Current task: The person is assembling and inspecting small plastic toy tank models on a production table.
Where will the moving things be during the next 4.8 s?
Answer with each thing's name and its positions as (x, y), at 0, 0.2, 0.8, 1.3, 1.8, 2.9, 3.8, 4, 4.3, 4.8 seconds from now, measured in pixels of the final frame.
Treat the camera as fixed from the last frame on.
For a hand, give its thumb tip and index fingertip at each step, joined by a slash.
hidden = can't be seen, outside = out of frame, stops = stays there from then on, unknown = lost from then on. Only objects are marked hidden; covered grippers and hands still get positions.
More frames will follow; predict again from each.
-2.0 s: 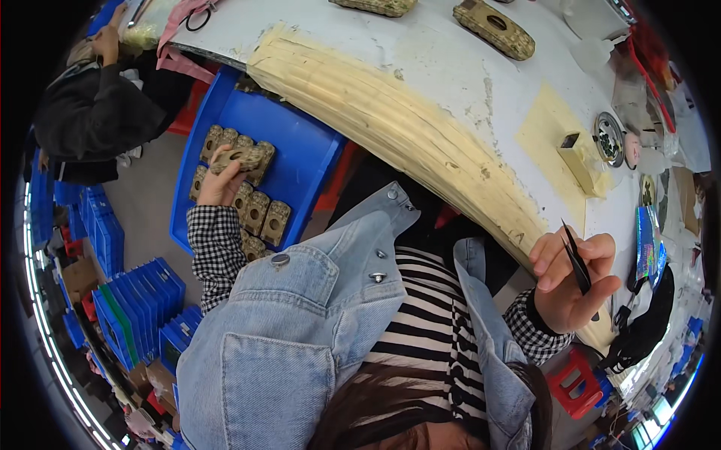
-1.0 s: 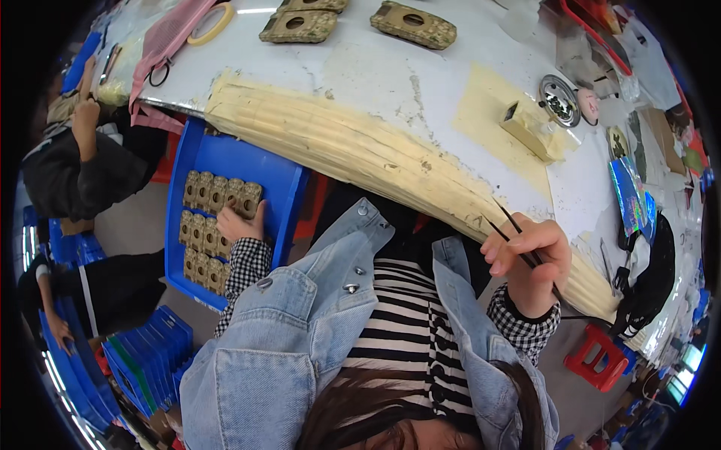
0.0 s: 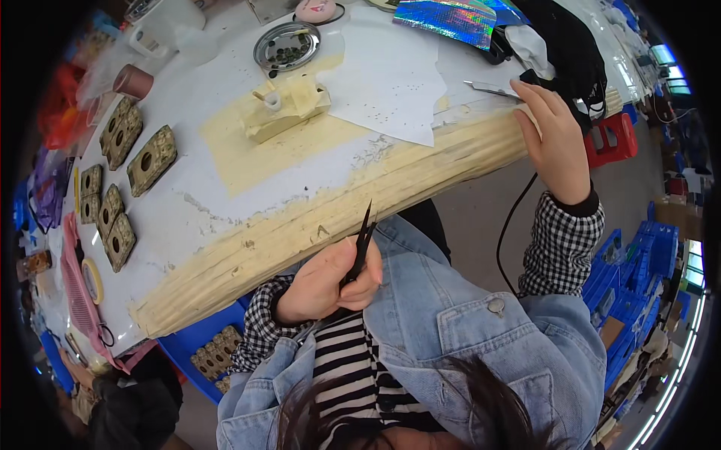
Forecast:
black tweezers: (360, 247) (380, 253) (372, 243) (375, 250) (376, 251) (383, 244) (376, 231) (376, 237) (377, 241) (375, 250)
craft knife: (501, 92) (499, 95) (481, 133) (431, 190) (428, 197) (431, 194) (431, 193) (430, 199) (436, 188) (431, 190)
left hand: (343, 238)/(376, 277) (367, 232)/(385, 272) (365, 219)/(373, 257) (369, 219)/(381, 254) (369, 220)/(382, 255) (377, 232)/(411, 231) (370, 217)/(377, 252) (370, 216)/(382, 247) (369, 213)/(390, 243) (371, 213)/(382, 250)
right hand: (519, 115)/(513, 85) (517, 104)/(500, 83) (496, 142)/(469, 110) (454, 194)/(418, 171) (454, 208)/(410, 188) (457, 204)/(418, 182) (448, 204)/(414, 184) (447, 203)/(414, 186) stops

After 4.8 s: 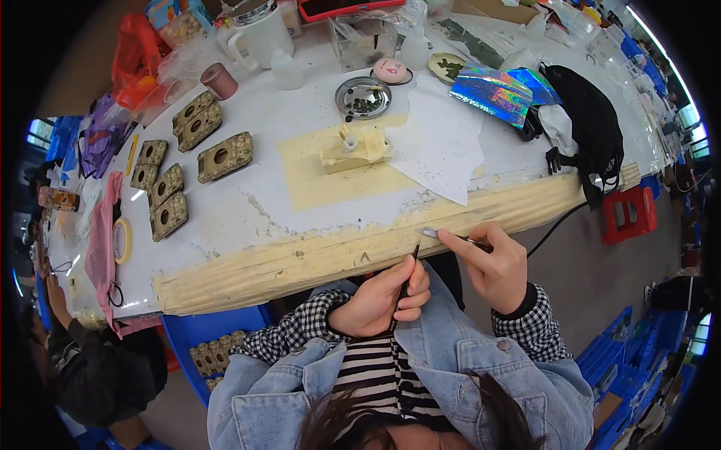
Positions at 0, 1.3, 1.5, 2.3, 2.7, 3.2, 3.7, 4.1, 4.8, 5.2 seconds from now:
black tweezers: (406, 283) (389, 277) (405, 287) (498, 234) (526, 142) (542, 133) (584, 179) (532, 234) (527, 237) (534, 224)
craft knife: (462, 240) (534, 166) stops
holographic sticker sheet: (492, 93) (492, 93) (492, 93) (492, 93) (491, 94) (512, 80) (518, 118) (437, 226) (415, 214) (408, 214)
left hand: (409, 252)/(411, 285) (360, 229)/(380, 243) (377, 227)/(397, 244) (337, 218)/(361, 244) (425, 262)/(436, 264) (433, 260)/(451, 265) (422, 267)/(466, 255) (419, 259)/(429, 208) (428, 245)/(420, 209) (416, 244)/(406, 206)
right hand: (471, 252)/(448, 231) (437, 279)/(436, 257) (408, 277)/(419, 277) (475, 272)/(468, 222) (516, 127)/(524, 125) (542, 108)/(545, 111) (567, 143)/(580, 161) (484, 282)/(520, 244) (537, 312)/(508, 239) (546, 275)/(513, 224)

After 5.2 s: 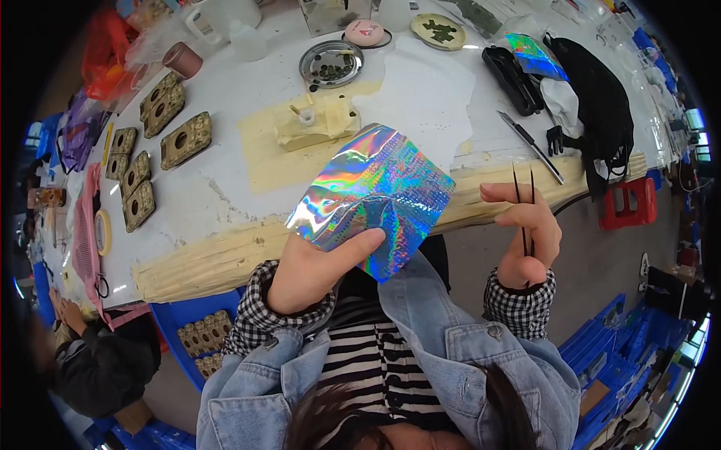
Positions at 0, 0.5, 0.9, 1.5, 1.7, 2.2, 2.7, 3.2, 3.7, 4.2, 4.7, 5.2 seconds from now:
black tweezers: (527, 219) (523, 178) (524, 169) (523, 178) (525, 177) (528, 176) (535, 151) (523, 191) (481, 227) (483, 225) (479, 234) (475, 230)
holographic sticker sheet: (374, 199) (414, 165) (412, 149) (411, 155) (415, 151) (422, 147) (427, 136) (414, 122) (411, 116) (398, 131) (402, 133) (393, 126)
left hand: (382, 234)/(374, 188) (417, 202)/(411, 156) (408, 185)/(409, 158) (401, 179)/(403, 149) (396, 164)/(398, 138) (394, 154)/(399, 134) (422, 185)/(420, 153) (422, 181)/(417, 151) (419, 179)/(414, 151) (414, 177)/(414, 157) (409, 171)/(404, 147) (408, 171)/(398, 145)
right hand: (535, 288)/(501, 215) (488, 159)/(503, 156) (479, 145)/(507, 147) (479, 155)/(507, 157) (483, 152)/(510, 155) (489, 156)/(514, 157) (493, 121)/(516, 123) (519, 257)/(510, 170) (438, 223)/(456, 179) (442, 219)/(454, 183) (437, 220)/(442, 193) (434, 216)/(440, 189)

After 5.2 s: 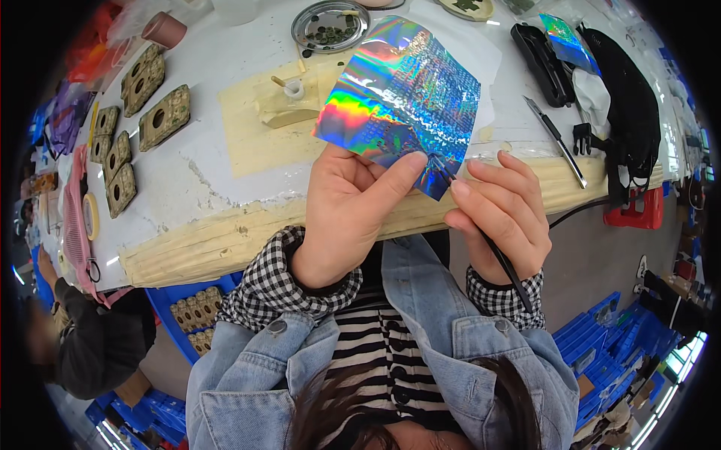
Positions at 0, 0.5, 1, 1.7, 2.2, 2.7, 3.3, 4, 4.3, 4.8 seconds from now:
black tweezers: (489, 238) (489, 239) (481, 241) (479, 242) (479, 242) (483, 243) (497, 231) (497, 243) (495, 244) (504, 237)
holographic sticker sheet: (402, 105) (407, 107) (409, 114) (407, 112) (401, 110) (409, 122) (410, 116) (409, 113) (410, 111) (415, 105)
left hand: (417, 160)/(407, 126) (416, 161)/(405, 124) (417, 162)/(402, 118) (414, 160)/(399, 118) (414, 158)/(396, 117) (415, 159)/(398, 119) (420, 158)/(405, 118) (418, 160)/(396, 115) (415, 158)/(392, 112) (419, 160)/(389, 112)

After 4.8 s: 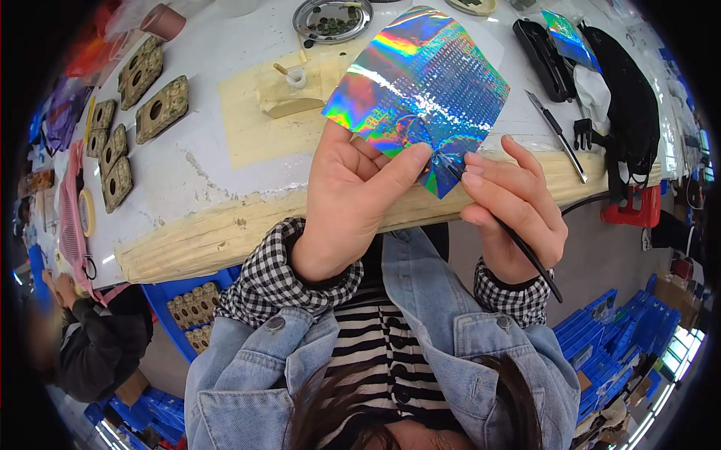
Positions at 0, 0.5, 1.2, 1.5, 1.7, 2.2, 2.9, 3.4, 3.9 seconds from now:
black tweezers: (509, 228) (497, 237) (571, 211) (586, 223) (582, 206) (583, 200) (567, 183) stops
holographic sticker sheet: (419, 96) (417, 103) (478, 119) (491, 195) (477, 195) (465, 184) (455, 182) stops
left hand: (423, 150)/(392, 102) (423, 152)/(390, 96) (436, 184)/(444, 147) (408, 209)/(444, 190) (400, 214)/(431, 185) (374, 141)/(377, 87) (403, 158)/(376, 91) (396, 158)/(370, 89) (397, 159)/(361, 87)
right hand: (456, 211)/(468, 177) (447, 216)/(459, 184) (579, 225)/(552, 166) (622, 232)/(568, 174) (557, 187)/(569, 176) (540, 165)/(574, 168) (523, 150)/(556, 153) (521, 152)/(555, 154) (529, 153)/(560, 156)

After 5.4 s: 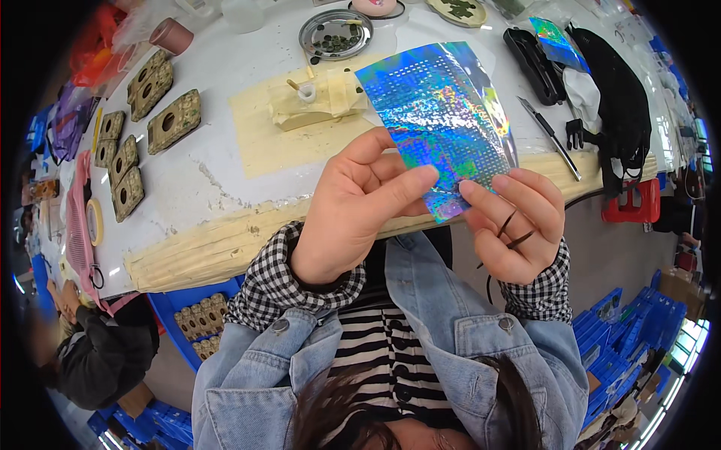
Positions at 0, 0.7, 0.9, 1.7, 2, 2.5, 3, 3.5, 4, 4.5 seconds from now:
black tweezers: (504, 242) (516, 231) (506, 227) (492, 231) (486, 228) (491, 225) (490, 224) (474, 235) stops
holographic sticker sheet: (442, 124) (438, 126) (436, 126) (440, 112) (428, 128) (425, 118) (419, 119) (427, 124) (421, 125) (420, 124)
left hand: (427, 171)/(431, 132) (405, 150)/(410, 135) (406, 151)/(410, 131) (406, 156)/(415, 139) (408, 153)/(395, 119) (407, 159)/(380, 117) stops
right hand: (470, 204)/(492, 234) (452, 217)/(501, 216) (456, 189)/(486, 212) (463, 316)/(485, 205) (442, 215)/(466, 167) (451, 195)/(459, 164) (450, 188)/(458, 160) (438, 195)/(447, 174) (433, 203)/(437, 179) (432, 208)/(439, 180)

